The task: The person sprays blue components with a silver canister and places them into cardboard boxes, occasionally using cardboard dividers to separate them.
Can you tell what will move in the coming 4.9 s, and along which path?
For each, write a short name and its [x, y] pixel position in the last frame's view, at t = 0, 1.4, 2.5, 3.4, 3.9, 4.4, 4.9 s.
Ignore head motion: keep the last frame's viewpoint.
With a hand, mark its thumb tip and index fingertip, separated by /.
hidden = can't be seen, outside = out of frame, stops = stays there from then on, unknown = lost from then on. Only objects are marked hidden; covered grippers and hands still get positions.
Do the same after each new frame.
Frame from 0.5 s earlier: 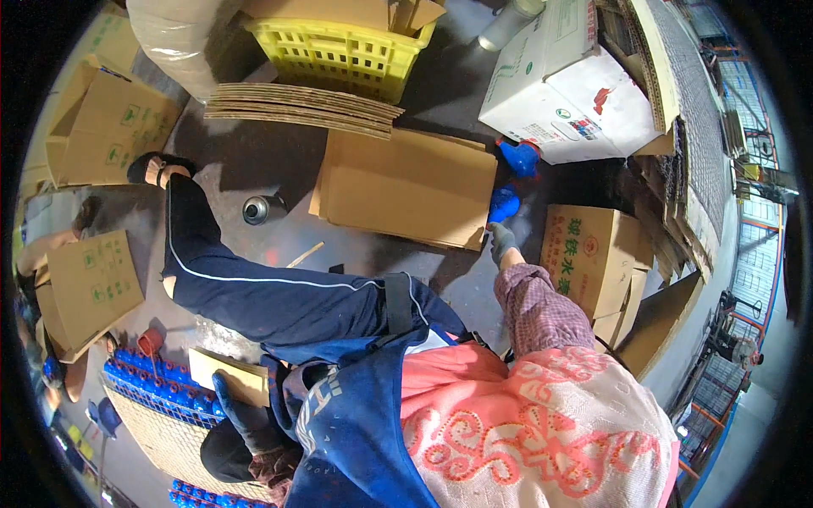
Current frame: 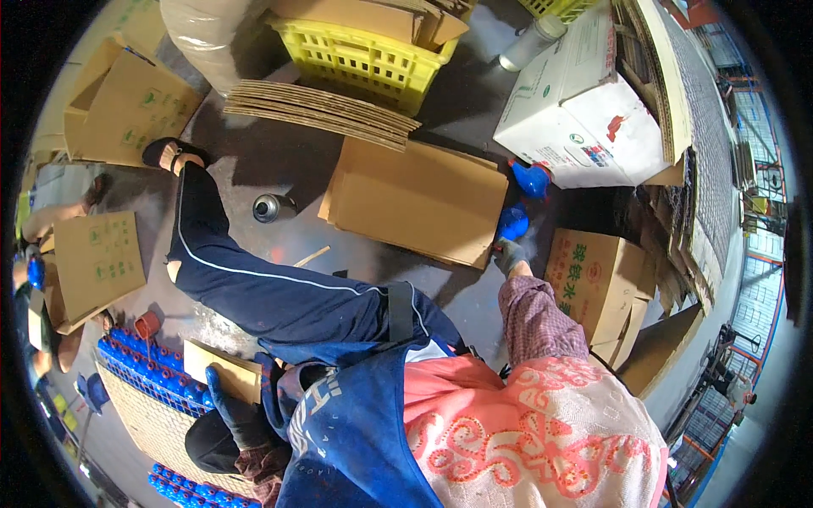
blue valve housing with red rims: [513, 222] [522, 205] [510, 242] stops
blue valve housing with red rims: [531, 179] [531, 179] [531, 179] [536, 190] [529, 195] [518, 179] [407, 200]
small stack of cardboard dividers: [222, 372] [224, 372] [226, 371] [221, 372] [214, 380] [217, 366] [230, 334]
left hand: [209, 372]/[225, 356] [211, 370]/[224, 351] [212, 373]/[228, 360] [206, 376]/[220, 362] [203, 385]/[212, 370] [202, 364]/[217, 350] [228, 328]/[227, 316]
right hand: [499, 238]/[500, 240] [543, 229]/[534, 229] [553, 197]/[542, 200] [561, 211]/[565, 204] [553, 212]/[557, 204] [547, 199]/[546, 188] [490, 174]/[483, 159]

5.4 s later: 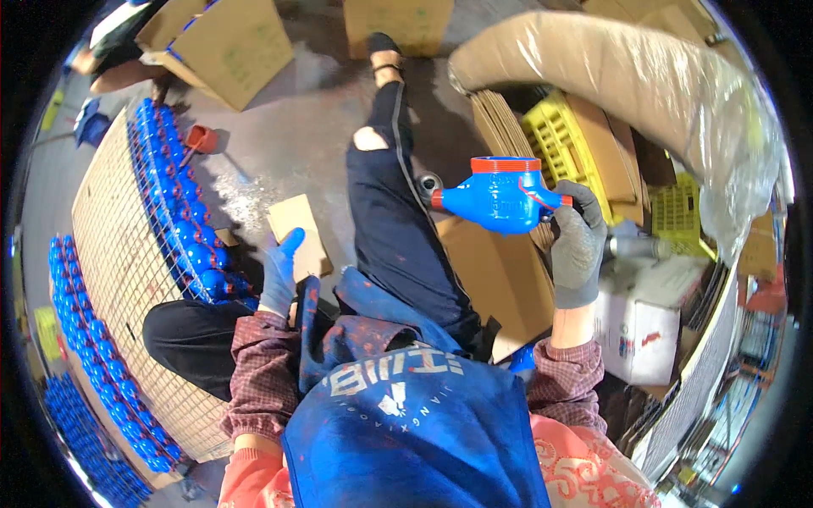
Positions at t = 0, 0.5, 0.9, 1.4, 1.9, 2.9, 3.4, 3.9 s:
blue valve housing with red rims: [502, 198] [306, 197] [280, 193] [276, 198] [261, 230] [213, 298] [142, 326] [157, 297]
small stack of cardboard dividers: [299, 236] [275, 243] [302, 247] [318, 254] [297, 272] stops
left hand: [299, 231]/[300, 223] [278, 232]/[281, 222] [303, 238]/[288, 230] [318, 239]/[304, 229] [188, 225]/[219, 208] [174, 323]/[181, 301] [146, 356]/[133, 353] [133, 343]/[131, 310]
right hand: [559, 208]/[558, 186] [323, 179]/[324, 154] [290, 173]/[291, 154] [297, 170]/[298, 160] [276, 191]/[273, 180] [211, 233]/[209, 231] [286, 257]/[283, 243] [298, 253]/[294, 237]

